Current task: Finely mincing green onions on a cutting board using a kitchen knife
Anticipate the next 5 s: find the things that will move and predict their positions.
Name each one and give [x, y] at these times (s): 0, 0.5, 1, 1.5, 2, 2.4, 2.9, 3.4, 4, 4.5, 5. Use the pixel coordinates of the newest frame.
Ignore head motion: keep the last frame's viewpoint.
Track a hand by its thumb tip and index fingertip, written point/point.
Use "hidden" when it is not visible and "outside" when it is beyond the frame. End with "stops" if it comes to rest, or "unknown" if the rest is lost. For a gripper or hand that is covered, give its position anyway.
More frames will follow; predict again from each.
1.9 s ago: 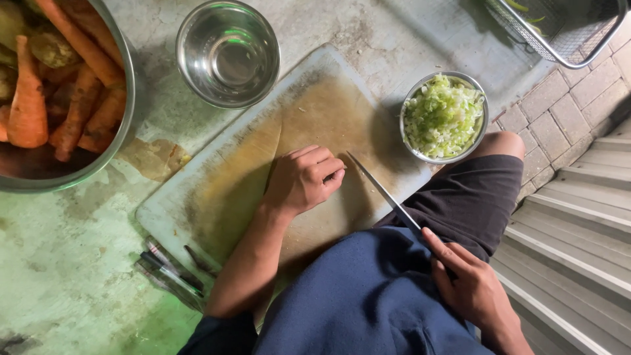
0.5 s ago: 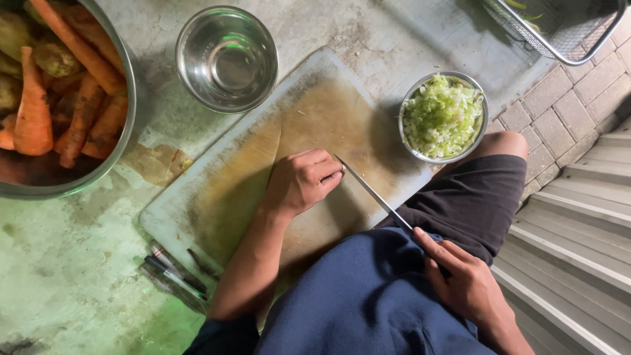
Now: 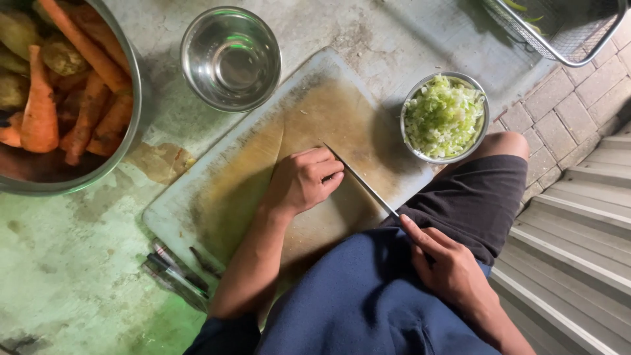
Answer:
kitchen knife with black handle: [380, 199] [389, 212] [379, 202] [388, 212] [380, 204] [397, 204] [386, 211] [398, 204] [378, 206] [388, 204] [380, 199]
left hand: [335, 167]/[330, 179] [331, 168]/[324, 182] [332, 167]/[321, 183] [332, 167]/[323, 182] [332, 167]/[321, 183] [333, 168]/[325, 181] [333, 169]/[320, 184] [328, 174]/[323, 182] [327, 172]/[312, 186] [331, 165]/[321, 183] [332, 162]/[323, 181]
right hand: [416, 249]/[405, 219] [425, 261]/[414, 233] [416, 253]/[405, 222] [425, 261]/[415, 232] [418, 253]/[406, 224] [434, 257]/[423, 227] [424, 258]/[411, 229] [437, 253]/[424, 227] [415, 251]/[401, 223] [427, 253]/[416, 226] [417, 249]/[406, 218]

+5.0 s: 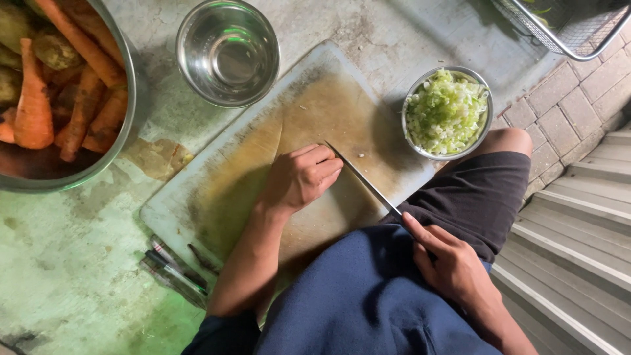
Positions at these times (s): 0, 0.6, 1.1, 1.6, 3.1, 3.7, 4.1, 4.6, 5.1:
kitchen knife with black handle: [380, 194] [385, 202] [373, 189] [385, 199] [383, 203] [377, 193] [389, 184] [380, 193] [369, 182]
right hand: [417, 245]/[406, 214] [425, 248]/[411, 222] [414, 241]/[401, 211] [426, 246]/[412, 220] [422, 253]/[410, 222] [416, 243]/[403, 211] [425, 238]/[417, 208] [419, 243]/[407, 215] [407, 234]/[395, 201]

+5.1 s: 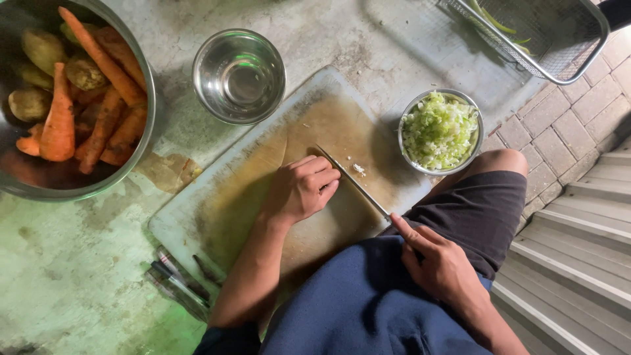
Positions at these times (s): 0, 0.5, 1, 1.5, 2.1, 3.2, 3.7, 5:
kitchen knife with black handle: [370, 197] [380, 209] [372, 202] [367, 196] [375, 205] [351, 177] [361, 189] [349, 178]
right hand: [407, 247]/[395, 215] [419, 260]/[406, 230] [410, 255]/[397, 222] [407, 248]/[392, 214] [417, 260]/[404, 220] [390, 222]/[373, 187] [399, 238]/[384, 199] [383, 224]/[369, 190]

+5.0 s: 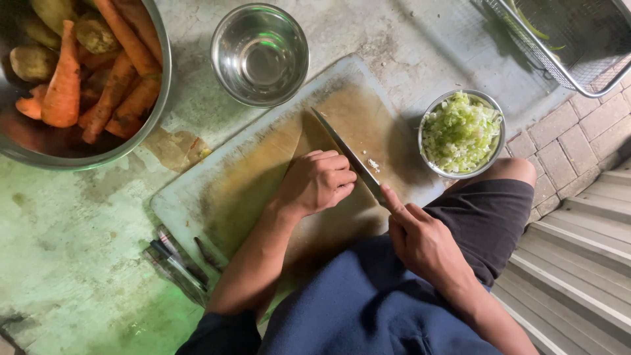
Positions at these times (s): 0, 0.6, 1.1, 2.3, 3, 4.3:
kitchen knife with black handle: [362, 171] [371, 177] [353, 156] [353, 159] [358, 166] [349, 156]
right hand: [393, 221]/[382, 185] [403, 229]/[389, 189] [383, 204]/[372, 166] [386, 205]/[373, 164] [391, 216]/[378, 179] [382, 206]/[368, 168]

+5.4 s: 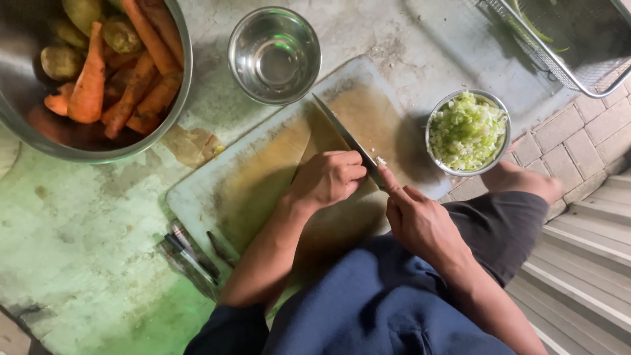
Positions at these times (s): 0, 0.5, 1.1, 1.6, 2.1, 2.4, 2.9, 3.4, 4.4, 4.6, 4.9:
kitchen knife with black handle: [363, 155] [375, 174] [361, 152] [382, 181] [366, 156] [374, 169] [367, 163] [377, 173] [373, 172] [374, 176] [359, 159]
right hand: [394, 204]/[382, 166] [410, 224]/[398, 183] [395, 198]/[382, 161] [420, 231]/[405, 190] [398, 203]/[386, 166] [413, 219]/[397, 178] [401, 212]/[388, 174] [412, 222]/[398, 182] [409, 225]/[393, 182] [412, 232]/[394, 189] [397, 214]/[379, 171]

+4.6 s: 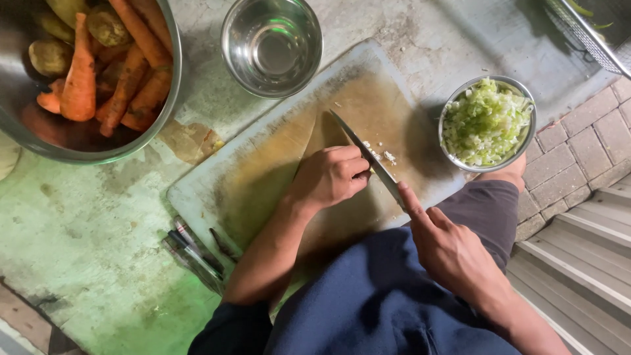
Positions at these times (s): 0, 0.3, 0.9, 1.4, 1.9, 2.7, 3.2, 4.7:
kitchen knife with black handle: [381, 171] [365, 153] [379, 168] [363, 148] [370, 164] [367, 158] [359, 145] [559, 193]
short pale green onion piece: [371, 171] hidden hidden hidden hidden hidden hidden [422, 180]
left hand: [360, 170]/[345, 179] [363, 171]/[350, 178] [364, 171]/[360, 178] [360, 172]/[355, 180] [361, 172]/[354, 179] [357, 173]/[348, 183] [362, 175]/[351, 183] [533, 215]/[582, 163]
right hand: [421, 232]/[403, 185] [406, 212]/[386, 166] [414, 225]/[399, 179] [399, 203]/[385, 156] [405, 222]/[390, 182] [403, 211]/[387, 162] [389, 199]/[378, 153] [576, 237]/[597, 224]

